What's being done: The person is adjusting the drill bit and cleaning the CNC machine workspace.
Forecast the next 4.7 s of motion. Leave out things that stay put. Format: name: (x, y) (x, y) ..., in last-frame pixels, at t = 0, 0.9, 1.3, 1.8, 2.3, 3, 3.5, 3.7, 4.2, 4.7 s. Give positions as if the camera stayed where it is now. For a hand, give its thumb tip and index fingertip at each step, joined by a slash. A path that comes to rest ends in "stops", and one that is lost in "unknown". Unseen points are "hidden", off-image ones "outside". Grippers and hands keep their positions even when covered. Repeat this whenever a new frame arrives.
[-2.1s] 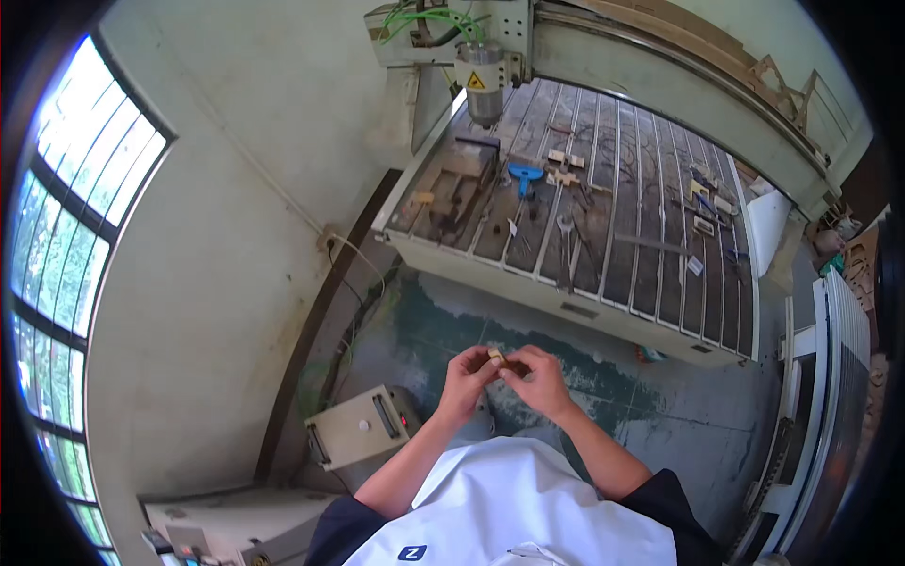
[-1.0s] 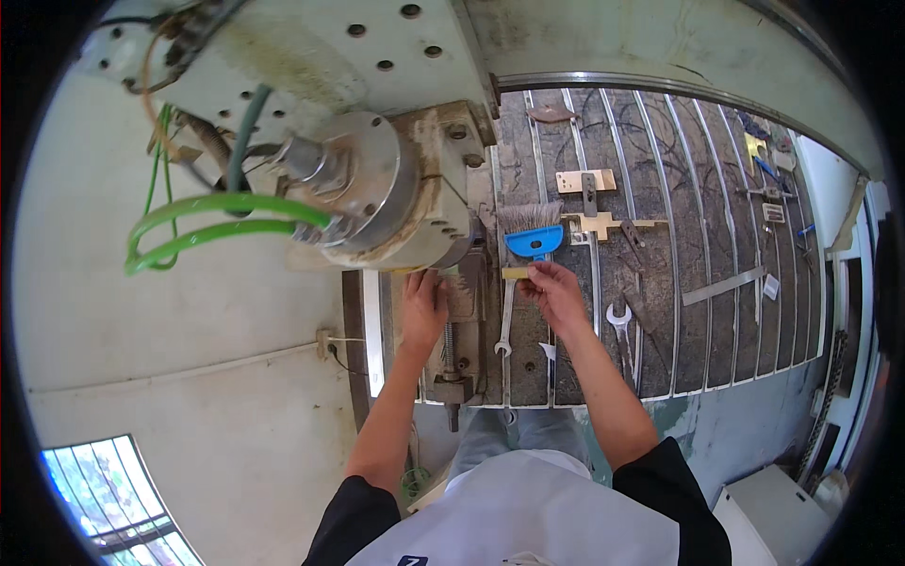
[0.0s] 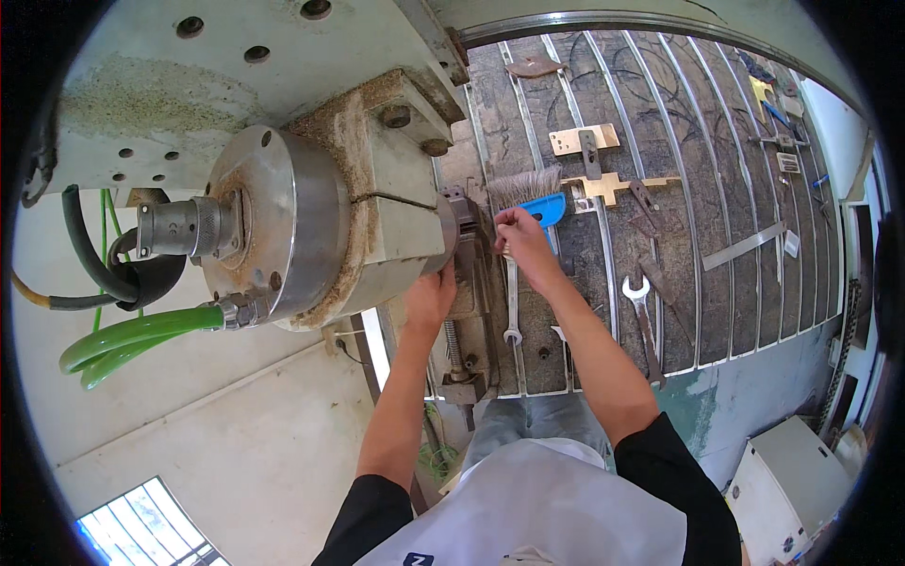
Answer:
small brass block: hidden hidden (535, 288) (478, 337) (381, 371) (356, 385) (355, 389) (371, 379) (393, 284) (420, 282)
blue hand brush: (534, 208) (534, 208) (534, 208) (530, 209) (558, 201) (524, 235) (568, 246) (479, 246) (545, 275) (674, 285)
left hand: (451, 257)/(441, 242) (441, 312)/(439, 299) (525, 345)/(522, 332) (474, 353)/(480, 345) (384, 385)/(392, 375) (357, 396)/(364, 388) (355, 400)/(362, 392) (369, 392)/(377, 383) (387, 297)/(392, 286) (414, 289)/(417, 278)
right hand: (496, 229)/(494, 221) (554, 279)/(553, 273) (542, 302)/(539, 295) (542, 247)/(554, 234) (549, 208)/(562, 201) (524, 246)/(534, 239) (563, 254)/(569, 252) (491, 251)/(496, 246) (554, 306)/(563, 286) (615, 291)/(637, 281)

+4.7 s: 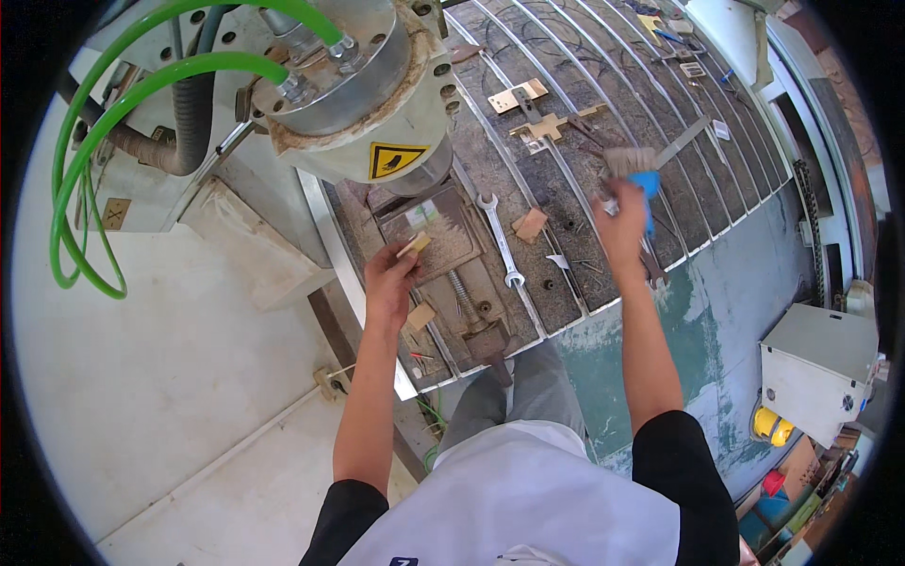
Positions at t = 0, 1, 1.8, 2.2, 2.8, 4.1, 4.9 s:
small brass block: (414, 246) (442, 183) hidden hidden hidden (454, 180) (458, 178)
small flat wood piece: (529, 224) (522, 225) (449, 181) (444, 193) stops
left hand: (411, 253)/(410, 244) (429, 188)/(419, 189) (419, 186)/(406, 187) (431, 187)/(411, 190) (434, 183)/(419, 191) (435, 184)/(426, 192) (435, 185)/(426, 192)
right hand: (594, 199)/(608, 184) (526, 235)/(529, 211) (449, 199)/(438, 160) (443, 188)/(449, 189) (442, 185)/(446, 193) (452, 177)/(450, 184) (442, 185)/(460, 170)

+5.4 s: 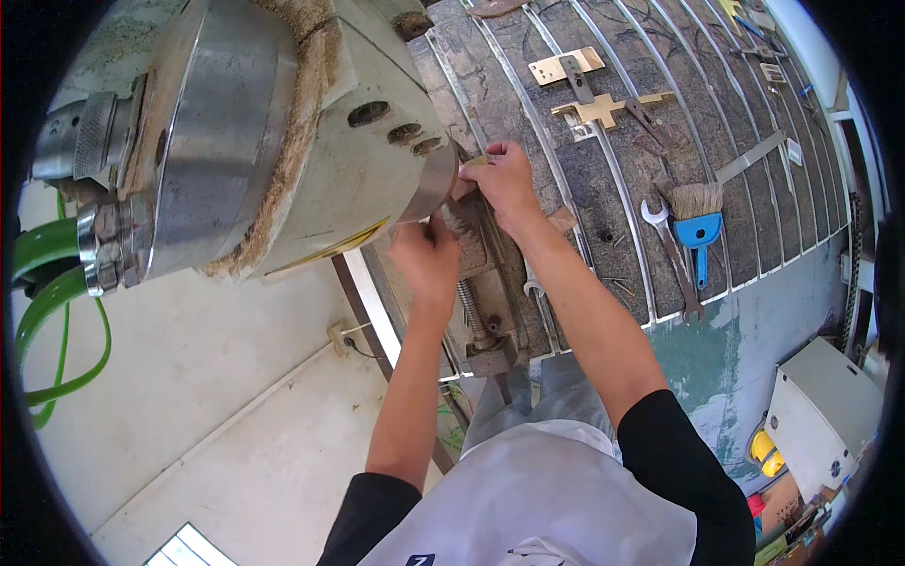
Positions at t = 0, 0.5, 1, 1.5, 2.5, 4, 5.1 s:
shiny open-ended wrench: (530, 280) (530, 280) (515, 238) (524, 228) (451, 446) (544, 413) (554, 384)
small flat wood piece: (462, 187) (470, 172) (464, 170) (462, 169) (464, 157) (464, 163) (474, 169)
left hand: (437, 214)/(430, 212) (568, 289)/(566, 278) (544, 254)/(531, 248) (544, 244)/(528, 243) (465, 417)/(468, 411) (592, 389)/(583, 384) (590, 361)/(586, 360)
right hand: (462, 173)/(488, 150) (465, 159)/(481, 147) (464, 157)/(474, 148) (461, 159)/(473, 149) (464, 147)/(467, 141) (464, 152)/(465, 145) (474, 159)/(483, 141)

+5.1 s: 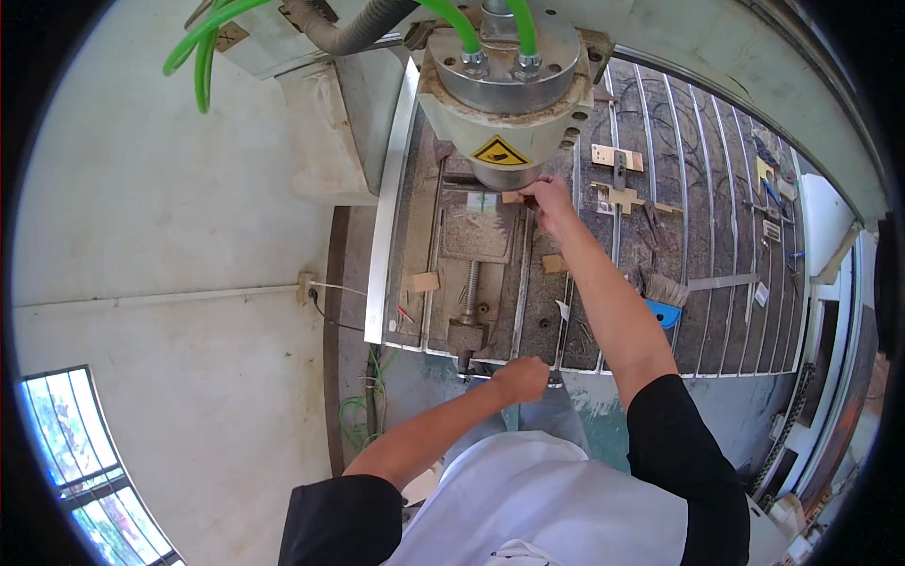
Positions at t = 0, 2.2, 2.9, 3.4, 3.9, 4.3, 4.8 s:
small flat wood piece: (513, 195) (559, 207) (563, 196) (565, 189) (538, 184) hidden hidden
left hand: (536, 384)/(531, 383) (533, 392)/(533, 385) (539, 392)/(532, 387) (539, 392)/(534, 386) (532, 399)/(534, 396) (518, 407)/(530, 394) (542, 399)/(545, 396)
right hand: (519, 188)/(530, 180) (557, 204)/(555, 197) (534, 225)/(518, 192) (549, 196)/(549, 192) (518, 181)/(521, 192) (523, 178)/(527, 186) (524, 177)/(531, 187)

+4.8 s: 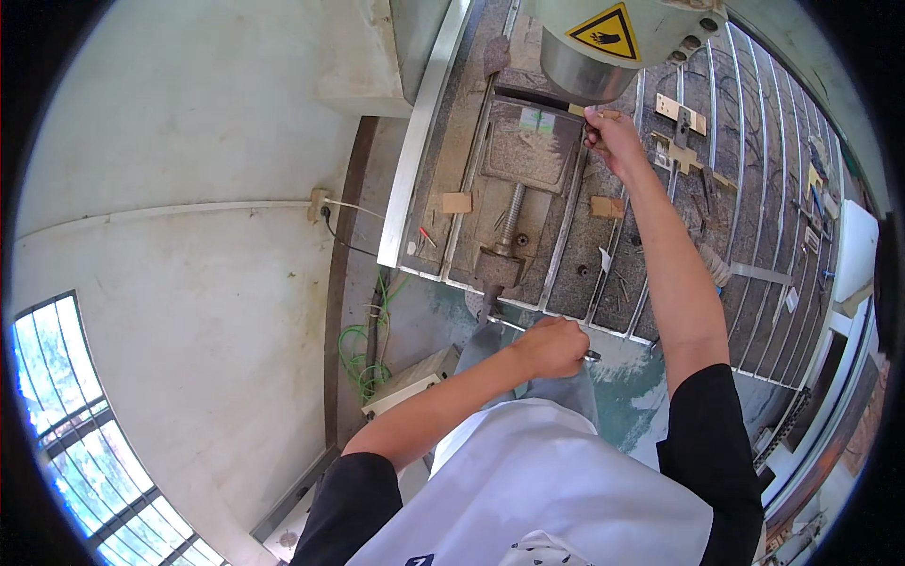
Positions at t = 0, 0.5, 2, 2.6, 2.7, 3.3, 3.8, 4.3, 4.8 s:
shiny open-ended wrench: (542, 337) (519, 342) (547, 293) (626, 246) (641, 248) (502, 257) (571, 250) (605, 317) (545, 326)
small flat wood piece: hidden hidden (625, 228) (615, 281) (618, 278) (571, 293) (634, 267) (634, 281) (634, 281)
left hand: (569, 356)/(571, 353) (548, 372)/(550, 367) (557, 281)/(562, 281) (639, 247)/(629, 240) (643, 251)/(637, 240) (518, 249)/(517, 263) (565, 260)/(570, 253) (605, 160)/(615, 149) (591, 153)/(604, 123)
right hand: (585, 108)/(591, 120) (578, 106)/(581, 118) (622, 228)/(628, 218) (598, 285)/(612, 263) (600, 278)/(613, 263) (560, 287)/(568, 293) (635, 253)/(660, 252) (665, 309)/(644, 314) (607, 326)/(595, 326)

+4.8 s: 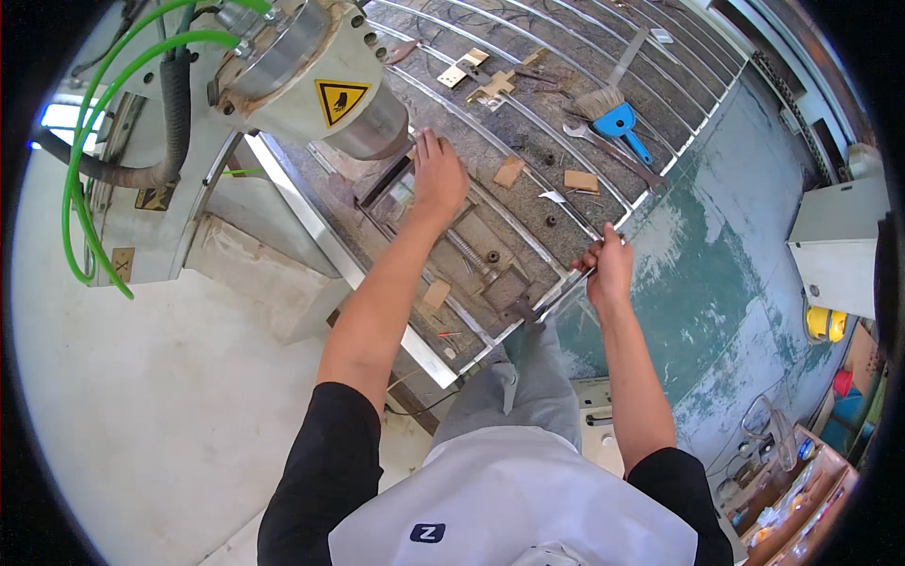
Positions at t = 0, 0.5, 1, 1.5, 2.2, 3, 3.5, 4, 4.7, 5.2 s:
small brass block: (414, 151) (424, 136) hidden hidden hidden hidden (465, 142) (452, 206) (418, 176) (414, 198)
shiny open-ended wrench: (577, 280) (564, 281) (579, 301) (577, 300) (584, 295) (536, 330) (457, 399) (618, 147) (619, 116) (619, 116)
small flat wood piece: (581, 181) (581, 181) (581, 181) (581, 181) (581, 181) (581, 181) (581, 181) (581, 181) (575, 179) (439, 144)
left hand: (456, 161)/(436, 137) (434, 149)/(420, 135) (436, 137)/(425, 136) (449, 137)/(437, 139) (443, 133)/(430, 137) (436, 136)/(425, 139) (470, 141)/(466, 133) (458, 219)/(458, 205) (419, 189)/(416, 185) (412, 210)/(404, 210)
right hand: (606, 223)/(600, 235) (588, 220)/(586, 234) (610, 262)/(608, 270) (606, 262)/(609, 271) (623, 253)/(620, 262) (537, 301)/(535, 317) (467, 385)/(465, 375) (613, 165)/(605, 149) (589, 188)/(590, 176) (445, 150)/(453, 148)

